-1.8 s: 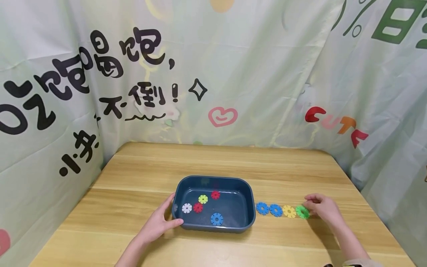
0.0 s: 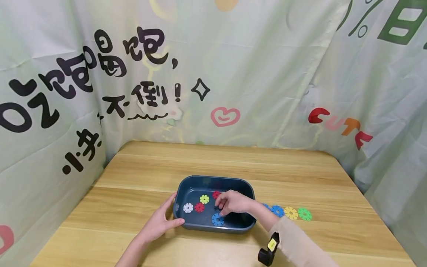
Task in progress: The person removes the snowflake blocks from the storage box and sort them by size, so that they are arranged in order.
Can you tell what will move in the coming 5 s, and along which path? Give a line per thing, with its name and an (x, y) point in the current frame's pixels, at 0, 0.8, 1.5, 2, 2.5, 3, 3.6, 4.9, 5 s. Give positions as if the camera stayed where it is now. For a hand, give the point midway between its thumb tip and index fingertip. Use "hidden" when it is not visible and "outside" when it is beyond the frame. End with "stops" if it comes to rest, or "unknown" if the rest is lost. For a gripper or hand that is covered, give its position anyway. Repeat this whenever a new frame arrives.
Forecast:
large blue snowflake block: (218, 220) (217, 217) (217, 215) (218, 216) (220, 211) (239, 190) (289, 194) (319, 214) (319, 214)
right hand: (221, 213) (222, 218) (221, 215) (222, 216) (225, 208) (245, 190) (296, 194) (327, 214) (327, 214)

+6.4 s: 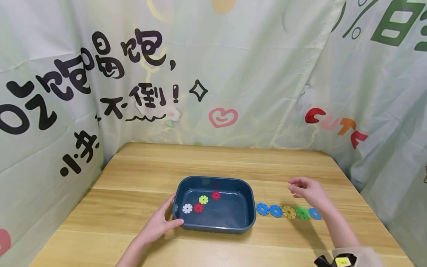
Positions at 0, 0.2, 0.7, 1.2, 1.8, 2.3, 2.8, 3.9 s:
small red snowflake block: (216, 196) (216, 196) (216, 196) (216, 196) (215, 197) (214, 201) (215, 199) (251, 184)
right hand: (293, 186) (275, 183) (233, 185) (218, 191) (216, 200) (216, 204) (215, 202) (255, 184)

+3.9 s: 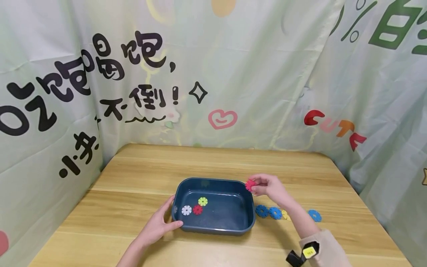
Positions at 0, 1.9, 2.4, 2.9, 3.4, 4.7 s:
small red snowflake block: (250, 185) (325, 216) stops
right hand: (255, 185) (333, 216) (335, 215) (324, 201) (290, 184) (204, 195)

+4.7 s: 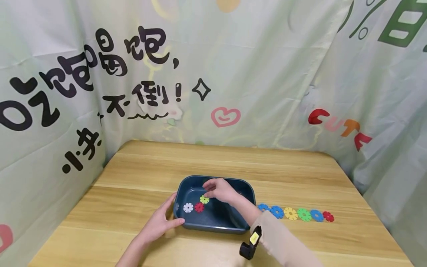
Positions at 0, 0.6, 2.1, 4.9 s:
small yellow snowflake block: (204, 200) (204, 199) (225, 187) (339, 217)
right hand: (206, 193) (206, 201) (230, 186) (348, 214)

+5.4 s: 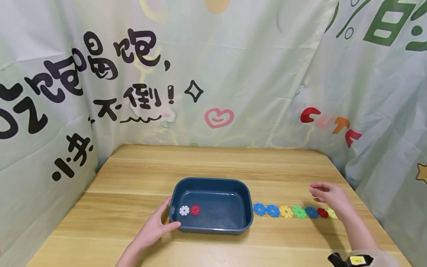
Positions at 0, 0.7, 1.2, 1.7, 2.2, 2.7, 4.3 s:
small red snowflake block: (195, 210) (195, 210) (195, 210) (195, 210) (195, 210) (198, 211) (300, 189)
right hand: (314, 189) (243, 183) (205, 193) (197, 205) (198, 212) (202, 210) (308, 189)

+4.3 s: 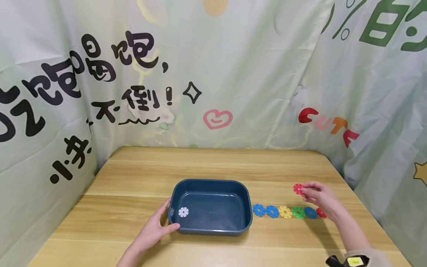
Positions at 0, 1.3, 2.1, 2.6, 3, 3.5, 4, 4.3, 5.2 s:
small red snowflake block: (299, 189) hidden hidden (342, 215) stops

